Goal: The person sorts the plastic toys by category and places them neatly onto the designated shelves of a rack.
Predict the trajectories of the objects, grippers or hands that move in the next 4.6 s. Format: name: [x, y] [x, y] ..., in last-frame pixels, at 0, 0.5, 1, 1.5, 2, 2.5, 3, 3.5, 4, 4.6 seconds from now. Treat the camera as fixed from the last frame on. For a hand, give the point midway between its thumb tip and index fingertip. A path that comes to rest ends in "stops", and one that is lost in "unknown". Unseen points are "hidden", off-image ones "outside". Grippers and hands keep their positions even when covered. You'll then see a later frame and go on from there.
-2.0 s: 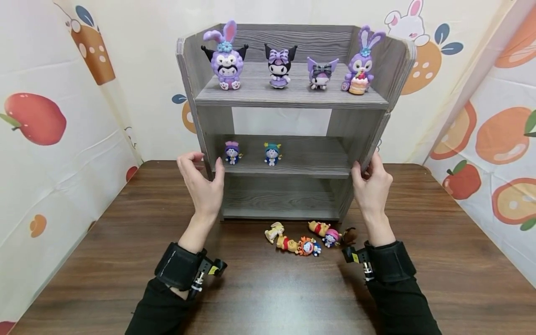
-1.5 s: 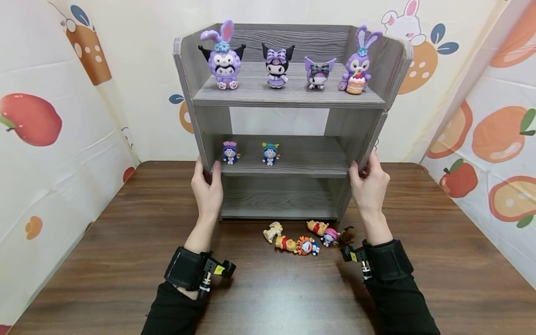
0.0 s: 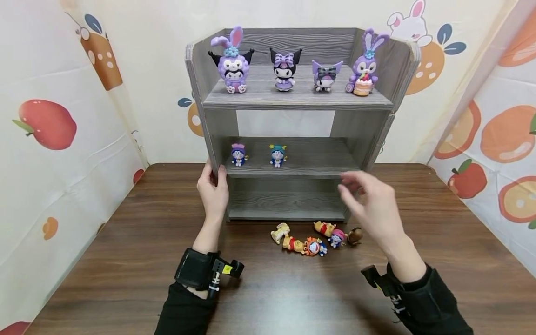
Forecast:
Doraemon figurine with pink hat: [337, 238] [337, 238] [336, 237] [335, 237] [341, 229] [346, 191] [327, 164] [314, 156] stops
right hand: [345, 182] [336, 220] [335, 234] [336, 238] [339, 229] [342, 191] [324, 161] [312, 154] stops

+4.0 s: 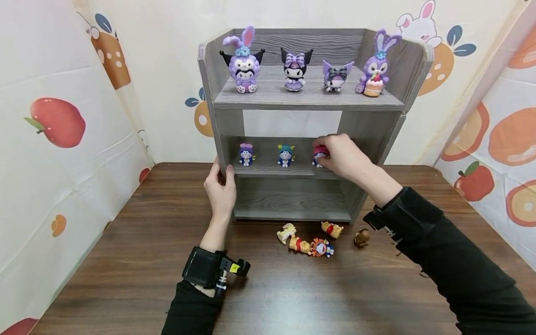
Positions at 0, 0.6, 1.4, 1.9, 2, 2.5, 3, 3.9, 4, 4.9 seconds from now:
Doraemon figurine with orange hat: [321, 248] [321, 248] [321, 248] [321, 248] [321, 248] [321, 248] [318, 252] [321, 228] [323, 223] [352, 174]
right hand: [316, 152] [316, 154] [336, 160] [317, 228] [317, 237] [319, 249] [323, 252] [318, 232] [319, 226] [350, 174]

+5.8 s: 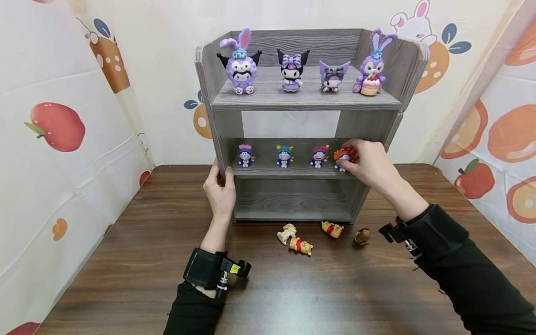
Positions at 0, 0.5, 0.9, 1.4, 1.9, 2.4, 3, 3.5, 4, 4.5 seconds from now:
Doraemon figurine with orange hat: [343, 159] [344, 158] [346, 157] [350, 156] [349, 155] [350, 155] [355, 155] stops
right hand: [343, 155] [341, 156] [345, 154] [353, 151] [355, 150] [355, 149] [353, 184] [358, 229] [363, 238] [364, 241]

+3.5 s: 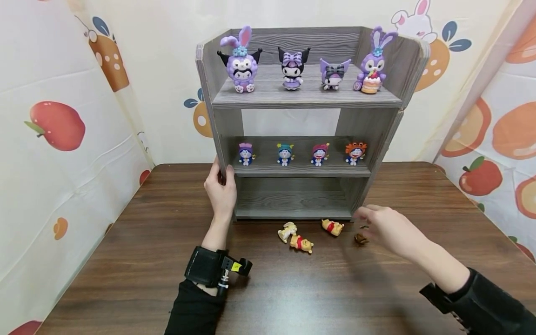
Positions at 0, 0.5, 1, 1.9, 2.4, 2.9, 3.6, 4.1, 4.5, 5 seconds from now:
small brown figurine: [362, 236] [362, 236] [362, 236] [362, 239] [361, 237] [363, 234] [363, 235] [362, 235] [360, 236] [345, 218]
right hand: [358, 227] [364, 236] [364, 239] [359, 243] [363, 244] [361, 242] [363, 238] [361, 240] [360, 239] [346, 221]

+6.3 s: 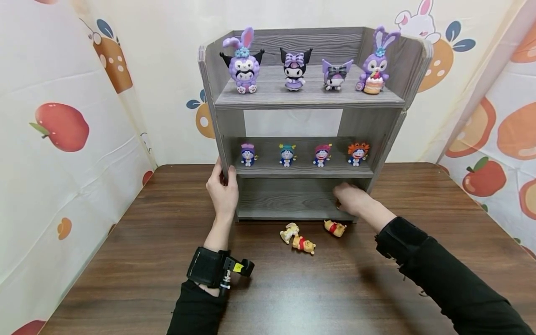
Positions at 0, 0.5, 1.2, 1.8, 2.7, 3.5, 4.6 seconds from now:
Winnie the Pooh figurine: [335, 228] [335, 228] [335, 228] [336, 233] [339, 243] [334, 235] [336, 242]
right hand: [342, 205] [341, 204] [332, 225] [339, 235] [334, 239] [332, 233] [338, 244]

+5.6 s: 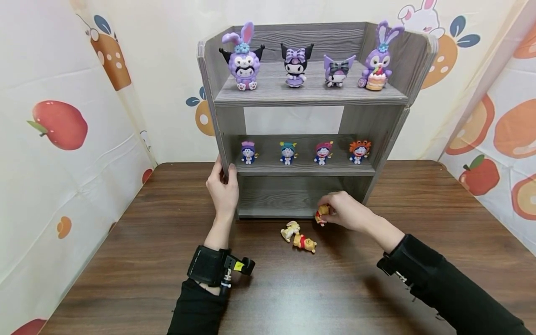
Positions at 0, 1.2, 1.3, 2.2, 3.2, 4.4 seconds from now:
Winnie the Pooh figurine: [322, 215] [318, 197] stops
right hand: [321, 214] [317, 196] [316, 195] [312, 238] [311, 246] [318, 243]

